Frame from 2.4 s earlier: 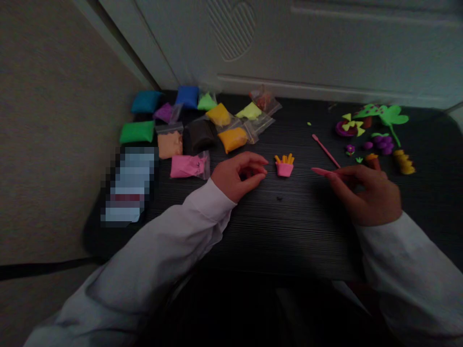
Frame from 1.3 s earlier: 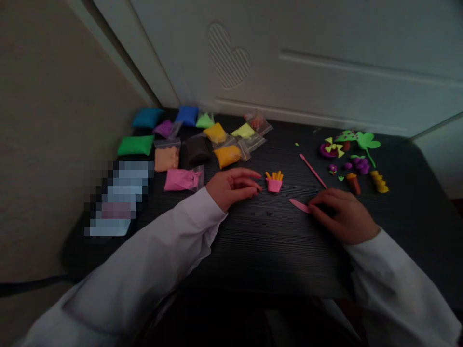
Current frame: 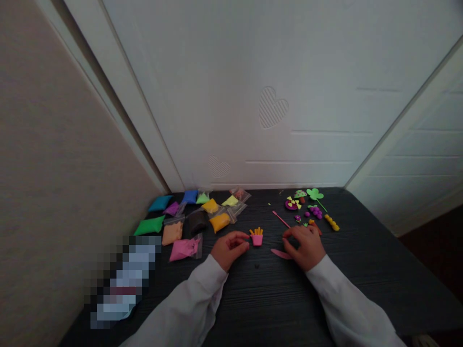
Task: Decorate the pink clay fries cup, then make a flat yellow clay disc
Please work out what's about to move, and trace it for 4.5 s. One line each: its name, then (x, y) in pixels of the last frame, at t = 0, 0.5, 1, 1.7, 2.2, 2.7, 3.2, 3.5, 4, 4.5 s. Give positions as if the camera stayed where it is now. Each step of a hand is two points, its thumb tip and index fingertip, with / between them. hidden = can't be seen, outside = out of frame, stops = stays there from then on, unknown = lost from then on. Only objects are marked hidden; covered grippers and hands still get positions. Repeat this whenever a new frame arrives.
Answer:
small black clay bow: (257, 265) (257, 265) (257, 265) (257, 265) (257, 256) (251, 182) (254, 174) (254, 175) (257, 180) (262, 174)
left hand: (250, 245)/(250, 239) (253, 259)/(255, 257) (257, 267)/(259, 262) (257, 268)/(259, 267) (254, 257)/(258, 255) (238, 194)/(246, 182) (242, 189)/(251, 176) (245, 189)/(253, 176) (249, 192)/(255, 181) (257, 189)/(255, 178)
right hand: (286, 240)/(285, 239) (283, 238)/(281, 239) (288, 234)/(285, 232) (284, 248)/(279, 243) (278, 252)/(272, 247) (273, 198)/(266, 186) (264, 179)/(261, 169) (260, 186)/(256, 174) (260, 185)/(258, 180) (264, 178)/(261, 175)

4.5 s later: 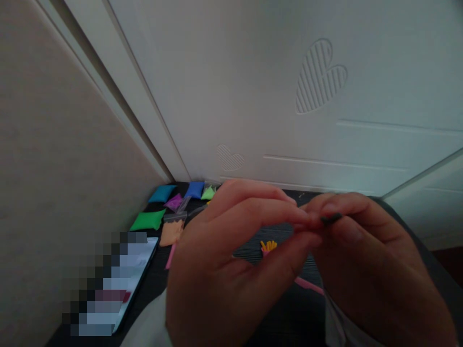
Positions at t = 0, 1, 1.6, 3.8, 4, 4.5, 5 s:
small black clay bow: (331, 219) (329, 216) (328, 215) (315, 230) (312, 231) (307, 234) (305, 234)
left hand: (308, 239)/(309, 220) (314, 227)/(331, 225) unknown
right hand: (331, 225)/(326, 217) (328, 221)/(331, 211) (327, 228)/(326, 212) (326, 247)/(333, 228) (321, 249)/(322, 225) (318, 253)/(309, 233) (315, 253)/(304, 238)

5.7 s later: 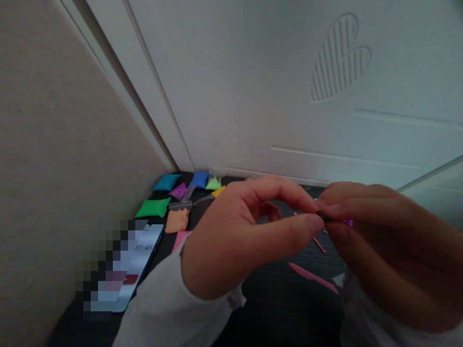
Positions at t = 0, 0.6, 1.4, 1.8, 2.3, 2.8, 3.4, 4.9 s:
pink clay fries cup: hidden (278, 247) (276, 242) (284, 244) (287, 246) (288, 242) stops
small black clay bow: (323, 216) (326, 216) hidden hidden (291, 253) (289, 253) (290, 251) (290, 246)
left hand: (324, 225)/(318, 216) (300, 196)/(304, 193) (279, 252)/(273, 225) (292, 259)/(278, 244) (294, 264)/(283, 249) (290, 257)/(285, 247) (286, 251)/(284, 236) (288, 254)/(284, 238)
right hand: (331, 237)/(328, 215) (333, 232)/(329, 213) (307, 247)/(300, 240) (305, 256)/(299, 248) (300, 261)/(295, 252) (299, 258)/(293, 249) (299, 258)/(293, 248) (299, 255)/(294, 244)

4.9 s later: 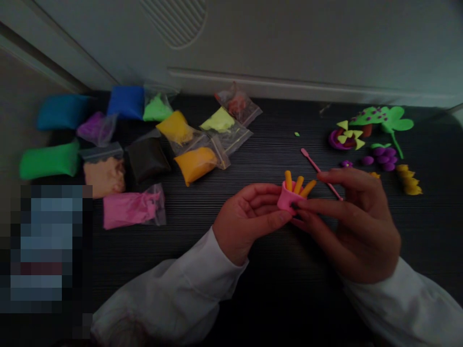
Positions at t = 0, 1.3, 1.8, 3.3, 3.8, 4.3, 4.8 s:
left hand: (291, 218)/(283, 192) (289, 207)/(284, 193) (287, 204)/(283, 186) (286, 208)/(283, 188) stops

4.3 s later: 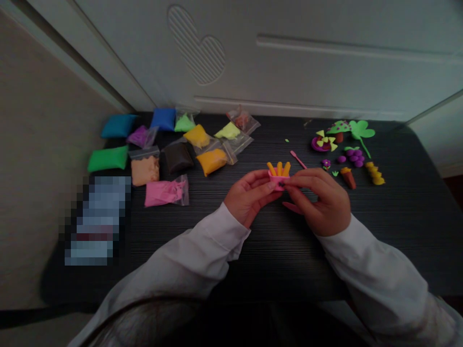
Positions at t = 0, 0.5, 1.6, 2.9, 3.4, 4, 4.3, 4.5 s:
pink clay fries cup: (279, 177) (279, 178) (279, 179) (277, 176) (277, 177) (273, 171) (267, 166) (268, 169)
small black clay bow: (281, 184) (281, 184) (281, 185) (278, 181) (279, 180) (274, 177) (268, 174) (269, 176)
left hand: (276, 184)/(274, 173) (276, 185)/(274, 174) (277, 186)/(275, 175) (271, 181)/(273, 171) (272, 181)/(272, 171) (270, 180)/(269, 167) (264, 177)/(265, 163) (263, 178)/(264, 166)
right hand: (294, 190)/(284, 182) (293, 190)/(284, 181) (292, 191)/(284, 182) (294, 198)/(285, 177) (296, 195)/(288, 173) (293, 178)/(285, 169) (279, 177)/(271, 172) (278, 179)/(272, 174)

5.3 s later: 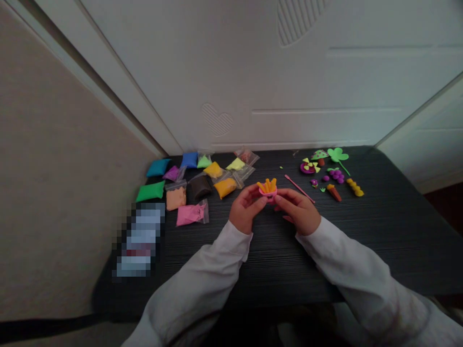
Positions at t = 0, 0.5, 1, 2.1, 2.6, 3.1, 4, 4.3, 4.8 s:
pink clay fries cup: (268, 191) (269, 192) (271, 191) (270, 192) (271, 196) (266, 196) (272, 196) (271, 196) (278, 196)
left hand: (266, 199)/(262, 186) (265, 194)/(263, 190) (268, 199)/(262, 188) (264, 200)/(259, 181) (265, 203)/(275, 197) (257, 198)/(267, 194) (262, 197)/(271, 194) (263, 199)/(270, 193) (276, 210)/(274, 193)
right hand: (274, 198)/(271, 194) (277, 196)/(275, 190) (272, 204)/(275, 187) (273, 207)/(275, 189) (274, 215)/(276, 194) (283, 215)/(278, 201) (284, 207)/(278, 201) (284, 206)/(279, 199) (282, 212)/(276, 202)

